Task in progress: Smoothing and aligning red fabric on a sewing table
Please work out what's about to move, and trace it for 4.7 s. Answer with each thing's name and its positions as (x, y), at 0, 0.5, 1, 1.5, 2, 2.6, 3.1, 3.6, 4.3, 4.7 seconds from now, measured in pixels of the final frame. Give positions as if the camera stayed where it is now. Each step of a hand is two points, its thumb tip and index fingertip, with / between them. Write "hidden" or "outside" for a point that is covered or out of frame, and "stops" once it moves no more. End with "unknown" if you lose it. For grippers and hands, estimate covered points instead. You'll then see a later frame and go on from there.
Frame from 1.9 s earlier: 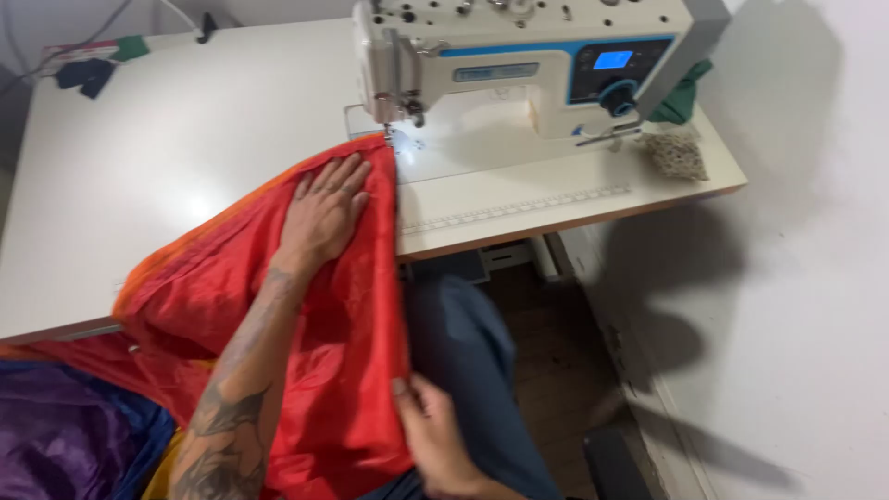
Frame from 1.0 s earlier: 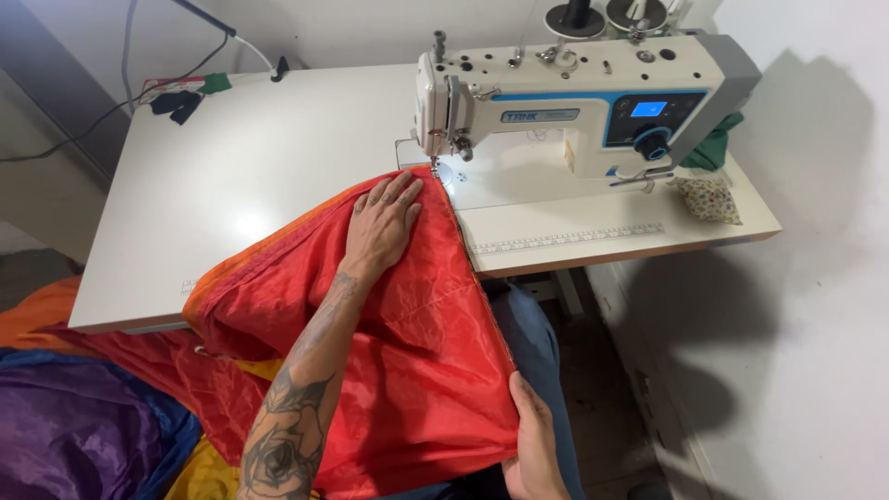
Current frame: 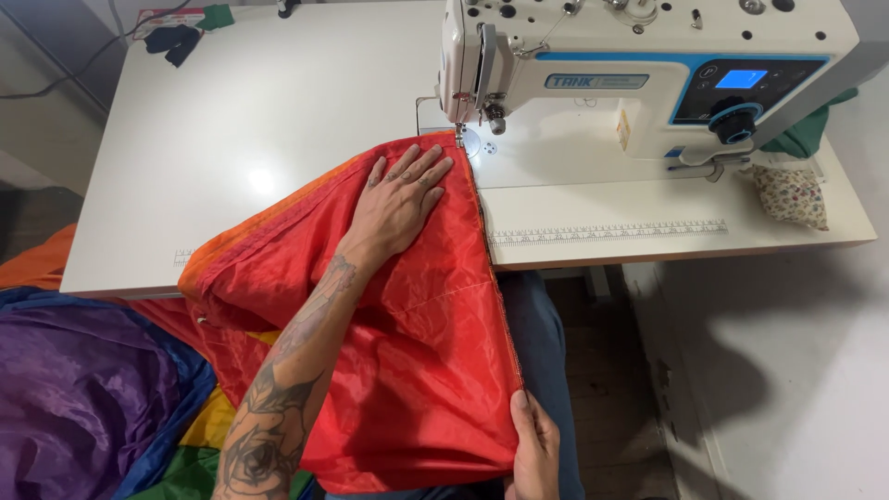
red fabric with attached rainbow panels: (396, 312) (394, 310) (391, 299) (386, 289) (384, 283) (385, 274) (388, 267) (384, 271) (383, 253) (383, 241)
left hand: (440, 189)/(450, 159) (439, 188)/(449, 158) (434, 178)/(447, 148) (431, 166)/(446, 136) (430, 152)/(445, 124) (428, 140)/(443, 114) (427, 128)/(441, 103) (426, 120)/(439, 93) (423, 106)/(437, 82) (422, 97)/(439, 77)
right hand: (518, 389)/(496, 377) (521, 390)/(499, 383) (513, 379)/(488, 383) (498, 369)/(472, 367) (497, 359)/(469, 359) (490, 346)/(464, 344) (489, 339)/(464, 337) (494, 334)/(479, 331) (488, 322)/(466, 324) (480, 320)/(459, 328)

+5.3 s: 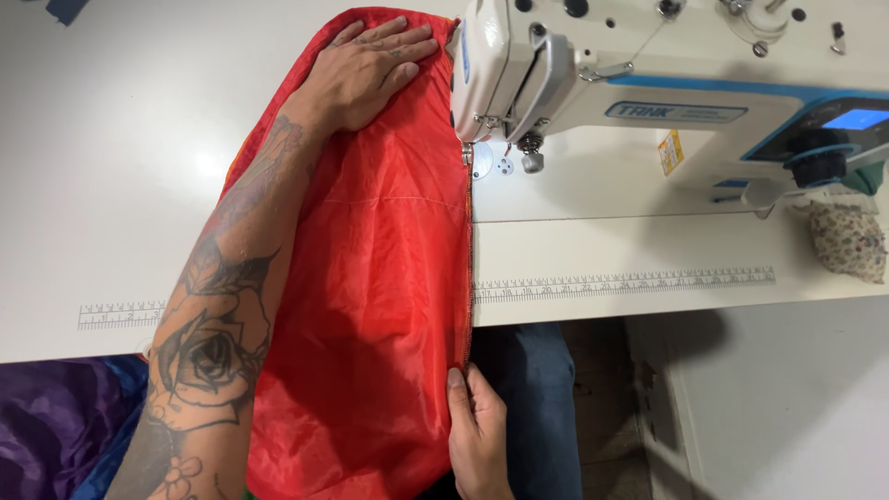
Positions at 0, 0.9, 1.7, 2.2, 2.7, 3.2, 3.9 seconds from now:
red fabric with attached rainbow panels: (354, 261) (357, 246) (358, 223) (352, 279) (341, 273) (343, 278) (355, 277)
left hand: (412, 62)/(437, 40) (401, 42)/(422, 17) (392, 23)/outside (434, 144)/(431, 108) (407, 163)/(420, 116) (409, 162)/(414, 114) (405, 152)/(407, 105)
right hand: (455, 372)/(429, 373) (470, 360)/(445, 355) (467, 356)/(445, 368) (462, 352)/(434, 365) (465, 382)/(435, 382) (503, 398)/(493, 429) (526, 384)/(515, 414)

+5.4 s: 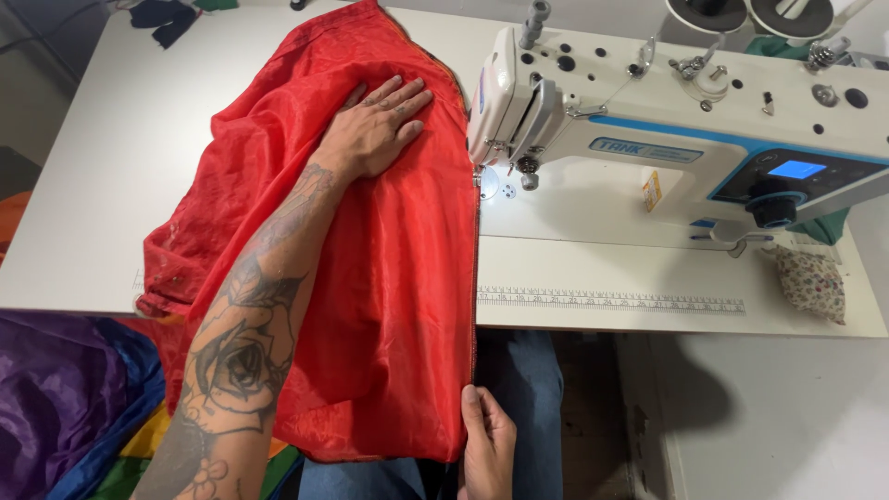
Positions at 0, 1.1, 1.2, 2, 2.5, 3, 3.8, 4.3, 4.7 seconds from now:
red fabric with attached rainbow panels: (354, 257) (355, 241) (354, 241) (351, 235) (348, 232) (382, 241) (344, 280) (344, 272) (349, 266)
left hand: (422, 121)/(431, 90) (418, 104)/(425, 73) (418, 103)/(425, 73) (417, 101)/(424, 73) (415, 89)/(422, 60) (385, 235)/(373, 182) (378, 204)/(371, 157) (379, 200)/(370, 152) (381, 195)/(370, 148)
right hand: (469, 386)/(455, 414) (468, 372)/(448, 393) (469, 371)/(448, 390) (474, 370)/(454, 386) (473, 366)/(455, 392) (479, 365)/(462, 385) (476, 366)/(459, 383) (484, 354)/(465, 365) (483, 349)/(464, 359)

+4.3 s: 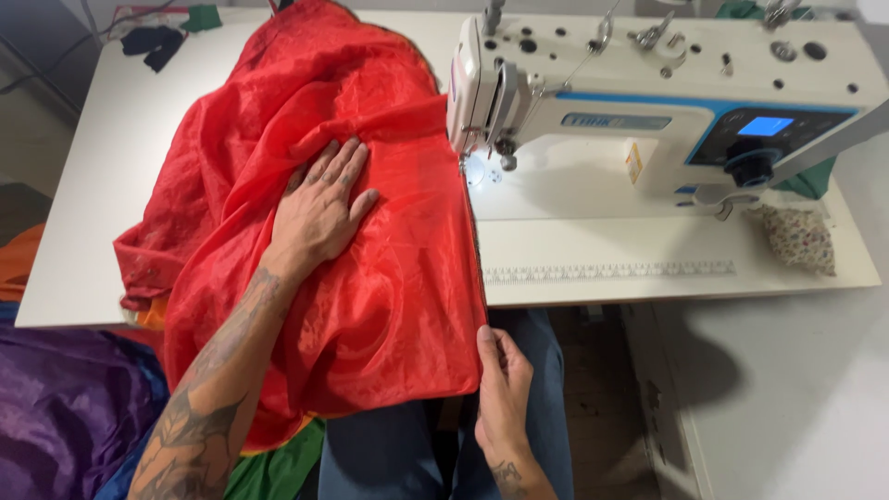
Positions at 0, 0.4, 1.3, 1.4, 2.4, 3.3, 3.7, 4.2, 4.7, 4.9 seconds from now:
red fabric with attached rainbow panels: (347, 261) (351, 255) (329, 240) (327, 240) (326, 226) stops
left hand: (374, 190)/(362, 146) (376, 186)/(362, 143) (372, 145)/(362, 104) (371, 140)/(361, 100) (363, 118)/(353, 79) stops
right hand: (487, 328)/(470, 340) (486, 323)/(468, 335) (465, 329)/(452, 343) (463, 328)/(451, 345) (462, 322)/(448, 338) (467, 313)/(451, 322) (477, 311)/(464, 321) (485, 311)/(470, 319) (473, 318)/(458, 326) (472, 319)/(458, 325)

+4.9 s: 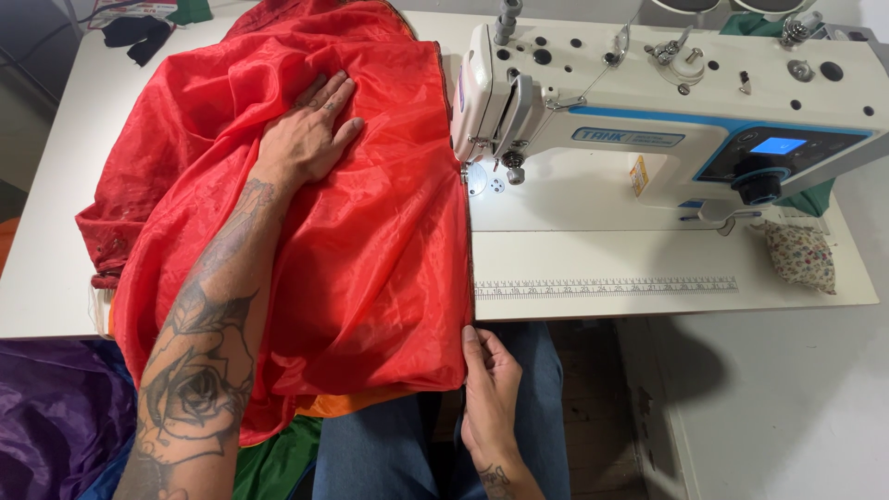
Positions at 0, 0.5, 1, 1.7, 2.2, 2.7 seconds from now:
red fabric with attached rainbow panels: (322, 225) (322, 225) (323, 225) (350, 238) (264, 252) (258, 302)
left hand: (360, 118)/(351, 77) (360, 118)/(350, 77) (360, 117)/(350, 77) (306, 230)/(322, 240) (199, 420)/(219, 406) (51, 413)/(23, 391)
right hand: (470, 330)/(455, 335) (472, 328)/(459, 330) (464, 328)/(451, 334) (443, 343)/(439, 341) (273, 374)/(267, 393) (378, 408)/(384, 432)

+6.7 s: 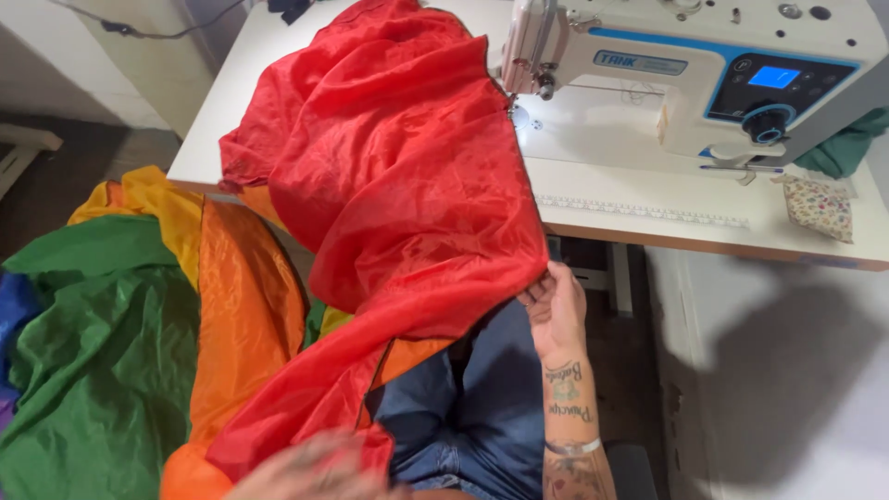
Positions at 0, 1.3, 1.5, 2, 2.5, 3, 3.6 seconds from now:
red fabric with attached rainbow panels: (382, 229) (376, 166) stops
left hand: (381, 465)/(416, 458) (486, 175)/(504, 152) (479, 171)/(494, 147) (481, 172)/(497, 154) (483, 170)/(498, 152) stops
right hand: (548, 262)/(545, 267) (514, 336)/(497, 357) (515, 338)/(497, 359) (519, 339)/(501, 358) (520, 337)/(503, 357) (525, 331)/(508, 354) (525, 320)/(505, 341)

